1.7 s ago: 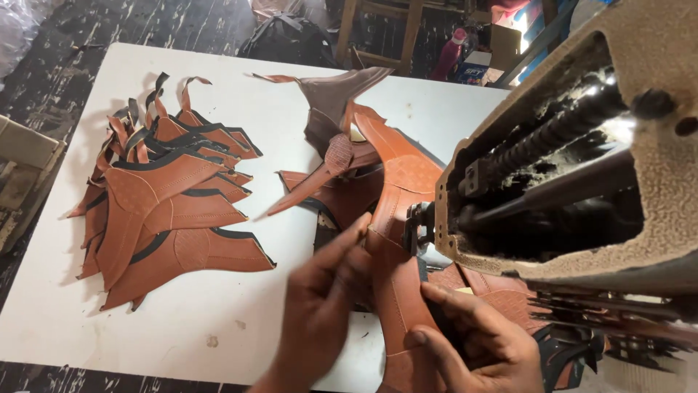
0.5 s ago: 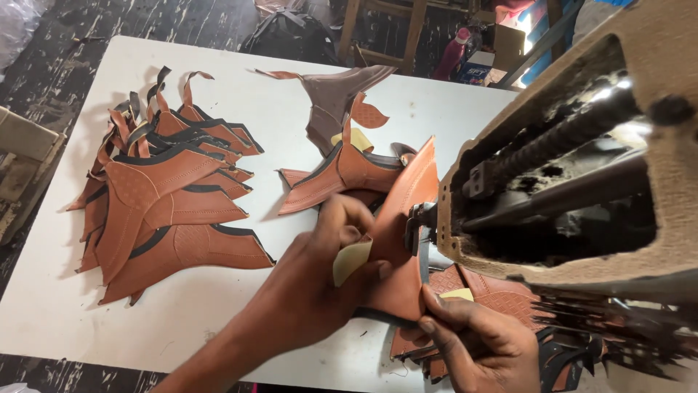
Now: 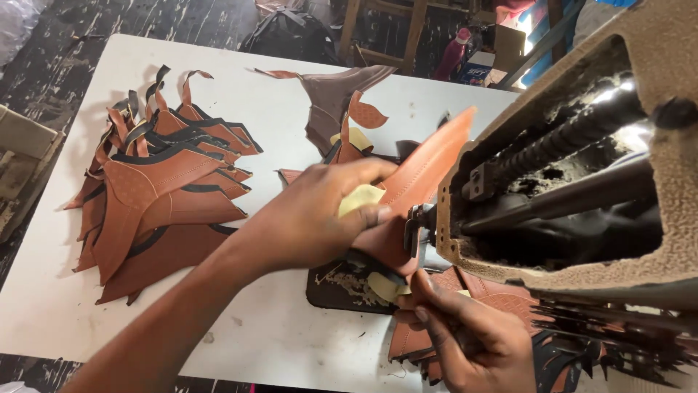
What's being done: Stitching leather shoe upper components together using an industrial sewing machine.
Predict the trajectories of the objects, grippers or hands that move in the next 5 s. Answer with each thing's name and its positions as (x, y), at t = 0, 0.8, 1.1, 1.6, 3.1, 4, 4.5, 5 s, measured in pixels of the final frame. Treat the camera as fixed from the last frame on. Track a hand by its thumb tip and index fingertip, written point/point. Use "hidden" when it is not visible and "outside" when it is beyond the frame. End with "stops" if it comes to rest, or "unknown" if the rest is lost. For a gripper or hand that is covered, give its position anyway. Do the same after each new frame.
brown leather shoe upper with black trim: (406, 207) (370, 170) (370, 170) (370, 170) hidden hidden hidden hidden
brown leather shoe upper with black trim: (491, 297) (379, 255) (381, 261) (381, 230) (408, 205) (404, 250) (406, 216) (400, 197)
left hand: (390, 211)/(399, 183) (376, 278)/(359, 242) (392, 283)/(362, 256) (394, 282)/(369, 257) (395, 268)/(377, 212) (400, 287)/(398, 259) (398, 227)/(397, 202) (400, 198)/(407, 182)
right hand: (427, 311)/(418, 278) (445, 301)/(434, 252) (441, 339)/(438, 311) (439, 320)/(436, 298) (426, 330)/(434, 285) (439, 340)/(434, 315) (427, 307)/(427, 277) (435, 301)/(429, 264)

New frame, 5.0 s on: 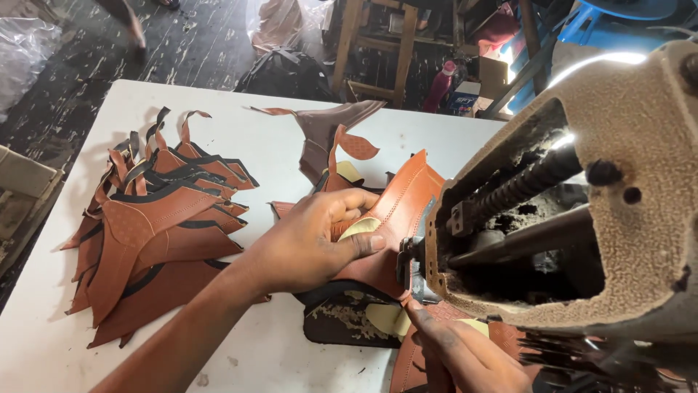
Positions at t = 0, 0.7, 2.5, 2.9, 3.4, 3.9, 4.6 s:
brown leather shoe upper with black trim: (387, 235) (400, 190) hidden hidden hidden hidden hidden
brown leather shoe upper with black trim: (431, 347) (361, 281) (396, 236) (389, 282) (390, 290) (385, 270) (374, 229)
left hand: (385, 239)/(393, 220) (361, 299)/(351, 265) (372, 279)/(372, 238) (376, 290)/(358, 238) (402, 362)/(357, 359) (371, 292)/(364, 250) (373, 247)/(370, 235)

